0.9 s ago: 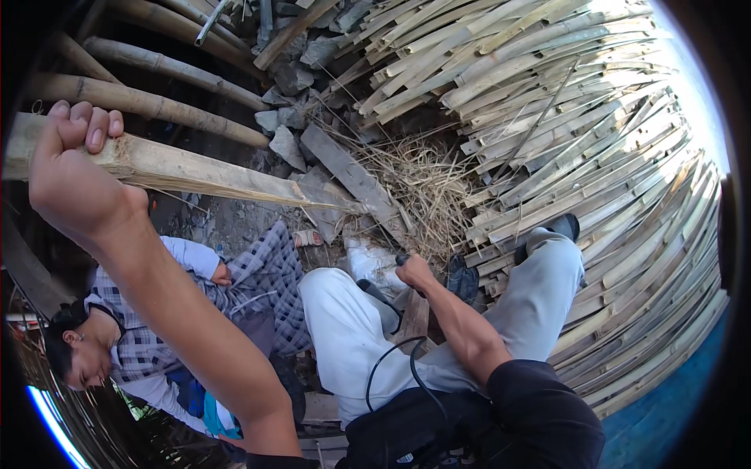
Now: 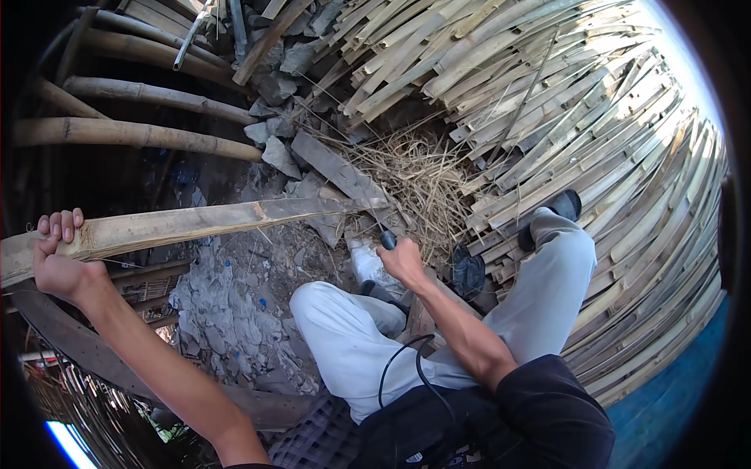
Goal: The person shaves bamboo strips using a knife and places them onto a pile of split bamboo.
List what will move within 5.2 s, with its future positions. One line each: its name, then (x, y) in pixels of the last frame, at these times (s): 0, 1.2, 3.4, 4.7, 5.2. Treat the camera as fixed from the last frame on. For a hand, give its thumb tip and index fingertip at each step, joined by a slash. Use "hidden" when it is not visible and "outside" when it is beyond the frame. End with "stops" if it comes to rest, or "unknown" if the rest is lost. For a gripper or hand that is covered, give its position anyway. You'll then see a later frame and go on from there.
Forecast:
long split bamboo strip: (170, 226) (201, 270) hidden (216, 275) (224, 293)
long knife with black handle: (373, 216) (298, 225) (367, 225) (386, 219) (547, 131)
left hand: (54, 235)/(47, 226) (74, 301)/(73, 309) unknown
right hand: (381, 247)/(394, 253) (339, 271)/(349, 269) (392, 250)/(399, 250) (410, 241)/(417, 240) (537, 218)/(540, 223)

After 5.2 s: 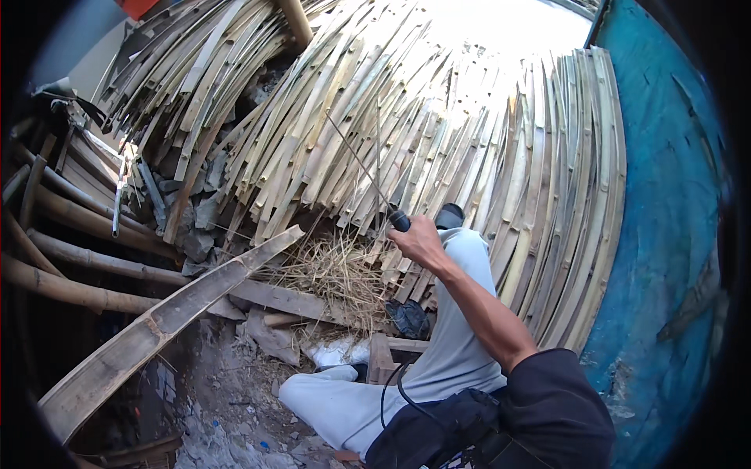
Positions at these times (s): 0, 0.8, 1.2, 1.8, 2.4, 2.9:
long split bamboo strip: (204, 349) (315, 79) (331, 99) (521, 85) (573, 164) hidden
long knife with black handle: (367, 175) (547, 64) (429, 143) (556, 60) (581, 118) (568, 148)
right hand: (393, 230)/(403, 233) (529, 235)/(554, 174) (488, 270)/(497, 242) (533, 148)/(544, 144) (565, 164)/(578, 171) (555, 189)/(566, 195)

